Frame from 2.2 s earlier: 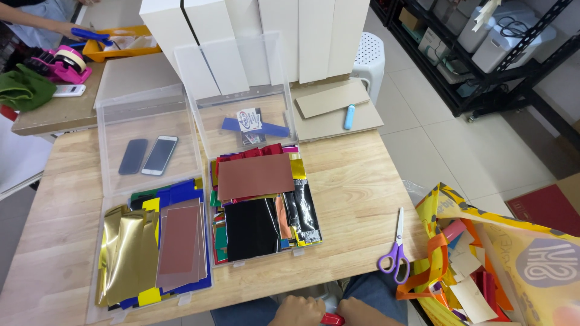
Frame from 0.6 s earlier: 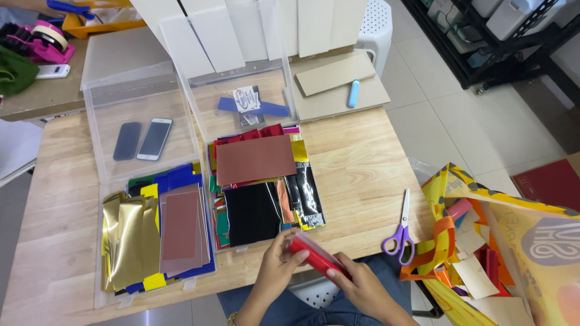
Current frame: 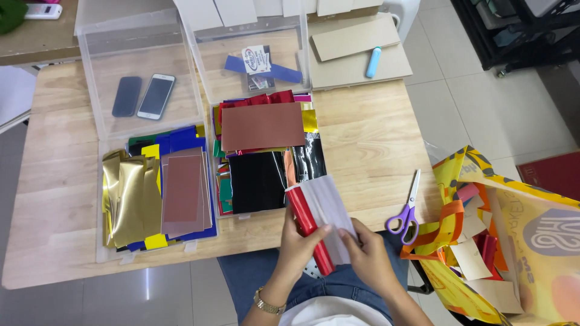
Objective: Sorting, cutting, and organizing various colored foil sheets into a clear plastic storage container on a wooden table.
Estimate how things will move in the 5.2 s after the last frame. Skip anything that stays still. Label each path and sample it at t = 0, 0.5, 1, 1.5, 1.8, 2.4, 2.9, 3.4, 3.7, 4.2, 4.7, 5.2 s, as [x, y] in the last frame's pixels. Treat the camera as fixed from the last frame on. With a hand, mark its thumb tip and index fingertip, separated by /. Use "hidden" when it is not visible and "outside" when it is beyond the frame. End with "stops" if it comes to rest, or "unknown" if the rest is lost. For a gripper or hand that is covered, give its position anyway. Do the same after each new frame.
red foil sheet: [319, 222] [334, 244] [330, 227] [294, 221] [258, 175] [257, 178] [258, 178] [258, 177] [255, 181] [231, 181] [262, 198] [270, 198]
purple-handled scissors: [408, 211] [408, 211] [408, 211] [408, 211] [408, 211] [408, 211] [408, 211] [407, 207] [409, 212] [373, 239] [350, 255] [356, 253]
left hand: [326, 226]/[305, 200] [300, 236]/[306, 235] [307, 227]/[291, 192] [271, 221]/[269, 207] [240, 182]/[225, 165] [283, 183]/[273, 163] [286, 168]/[283, 142] [253, 192]/[224, 191] [238, 196]/[231, 193] [183, 186]/[152, 177] [196, 198]/[160, 186] [206, 197]/[174, 181]
right hand: [342, 231]/[337, 230] [366, 232]/[362, 228] [386, 217]/[381, 197] [324, 238]/[322, 231] [285, 194]/[290, 192] [349, 211]/[355, 221] [378, 226]/[382, 238] [401, 221]/[410, 219] [400, 220]/[413, 215] [373, 273]/[371, 240] [355, 302]/[347, 252] [358, 300]/[353, 252]

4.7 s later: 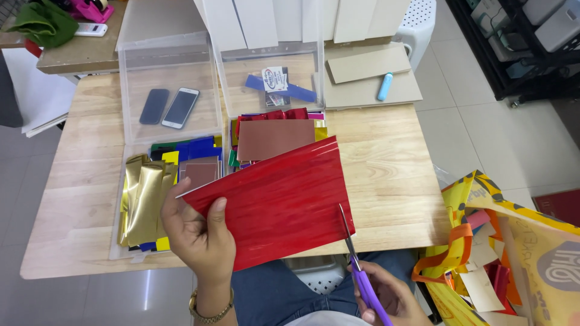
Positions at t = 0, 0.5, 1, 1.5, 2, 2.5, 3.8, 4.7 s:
red foil sheet: [276, 203] [282, 203] [282, 202] [300, 225] [300, 218] [313, 222] [273, 185] [265, 188]
purple-handled scissors: [356, 267] [362, 267] [363, 267] [367, 262] [362, 252] [369, 235] [395, 212] [381, 175]
thin red foil strip: hidden hidden hidden hidden hidden hidden [371, 211] [360, 227]
left hand: [217, 198]/[187, 184] [225, 197]/[199, 180] [228, 197]/[202, 176] [258, 204]/[239, 179] [266, 198]/[251, 175] [293, 194]/[281, 171] [283, 191]/[269, 165] [325, 248]/[329, 229]
right hand: [359, 314]/[353, 265] [362, 313]/[359, 266] [359, 308]/[358, 267] [360, 303]/[359, 260] [353, 286]/[358, 249] [363, 258]/[364, 234] [398, 233]/[402, 221] [372, 223]/[370, 219]

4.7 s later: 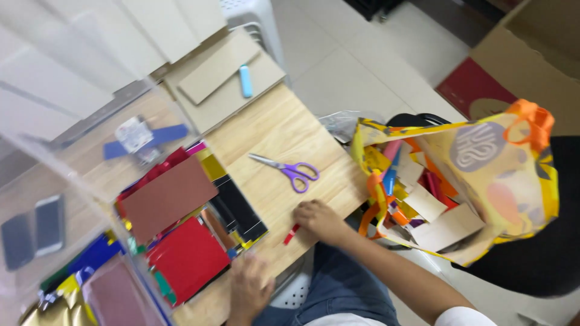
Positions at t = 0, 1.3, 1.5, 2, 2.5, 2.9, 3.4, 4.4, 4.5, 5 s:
thin red foil strip: [291, 235] [360, 98] hidden hidden hidden hidden hidden hidden hidden hidden
gold foil sheet with white backing: hidden hidden hidden hidden [380, 182] [280, 271] outside [216, 314] [213, 314] [248, 281]
left hand: [270, 277]/[262, 259] [298, 243]/[304, 227] [300, 245]/[305, 227] [304, 249]/[306, 224] [316, 235]/[293, 214] [239, 278]/[251, 275] outside outside/[223, 322] outside/[238, 315] outside
right hand: [299, 224]/[296, 220] [364, 91]/[359, 90] [395, 152]/[381, 161] [384, 160]/[384, 158] [436, 186]/[417, 187] [332, 269]/[322, 271] [310, 306]/[301, 310] outside/[265, 302] outside/[262, 297] [278, 277]/[274, 255]

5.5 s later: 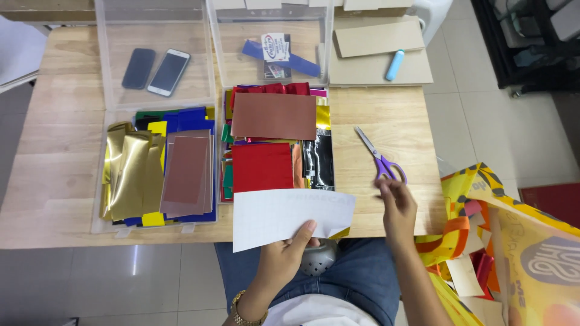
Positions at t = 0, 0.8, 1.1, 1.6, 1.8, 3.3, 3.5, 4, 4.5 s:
purple-handled scissors: [381, 161] [418, 228] [345, 270] [359, 272] [358, 271] [366, 254] [367, 248] [367, 221] [389, 223]
gold foil sheet with white backing: [292, 217] [287, 207] [294, 215] [310, 230] [307, 231] [327, 226] [329, 220] [257, 170] [266, 173]
small gold foil offcut: hidden hidden hidden hidden hidden hidden hidden [374, 198] [396, 209]
left hand: [312, 227]/[315, 229] [321, 210]/[327, 225] [339, 220]/[340, 234] [349, 238]/[348, 242] [350, 239]/[347, 240] [363, 231]/[364, 242] [364, 225]/[365, 237] [280, 181]/[274, 171] [256, 185]/[263, 164]
right hand: [385, 188]/[381, 186] [402, 252]/[386, 228] [330, 310]/[330, 280] [340, 307]/[339, 282] [338, 306]/[339, 283] [351, 272]/[355, 266] [355, 262]/[356, 254] [359, 235]/[362, 229] [379, 237]/[385, 227]

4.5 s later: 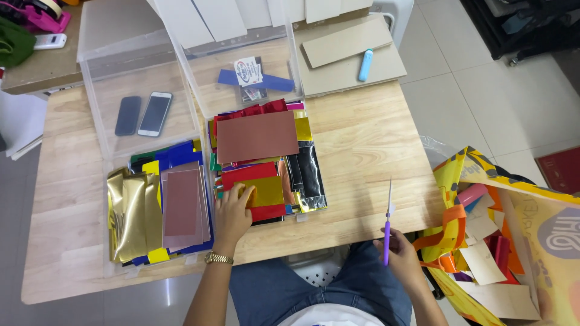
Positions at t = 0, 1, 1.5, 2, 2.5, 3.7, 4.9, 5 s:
purple-handled scissors: [388, 224] [386, 186] stops
small gold foil offcut: [391, 209] [392, 180] stops
light blue rolled sheet: hidden [493, 209] [459, 214] [492, 215] [309, 243] [287, 258] [306, 261] [307, 262]
small piece of tape: hidden hidden hidden [495, 219] [333, 254] [312, 267] [334, 269] [336, 269]
left hand: [247, 208]/[251, 186] [318, 256]/[323, 242] unknown
right hand: [375, 241]/[380, 229] [413, 209]/[411, 200] [442, 216]/[454, 225] [482, 244]/[482, 244] [343, 276]/[349, 253] [323, 283]/[323, 266] [341, 268]/[338, 275] [344, 267]/[343, 270]

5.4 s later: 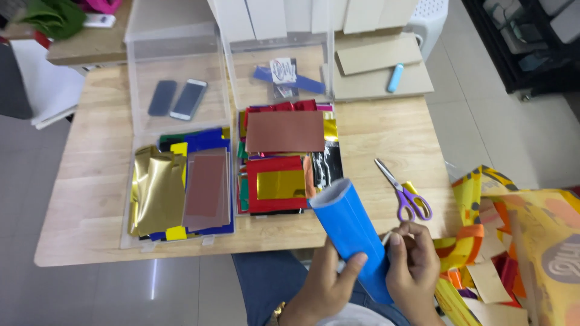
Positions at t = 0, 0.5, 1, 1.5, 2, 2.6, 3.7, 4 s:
light blue rolled sheet: [354, 240] [332, 231] [344, 231] [342, 227] [220, 216] [267, 227] [313, 237] [268, 229]
dark blue curled foil sheet: hidden hidden [383, 296] [376, 292] [369, 234] [400, 246] [353, 277] [393, 264]
small piece of tape: [387, 238] [376, 228] hidden hidden hidden hidden hidden hidden
left hand: [363, 254]/[360, 239] [349, 247]/[354, 244] [347, 230]/[341, 214] [339, 218]/[335, 203] [213, 217]/[217, 204] [268, 220]/[265, 210] [319, 239]/[322, 222] [278, 224]/[271, 212]
right hand: [396, 236]/[396, 234] [385, 223]/[383, 224] [366, 226]/[364, 227] [368, 277]/[362, 261] [374, 244]/[371, 226] [389, 232]/[388, 250] [340, 246]/[346, 248] [402, 238]/[402, 238]

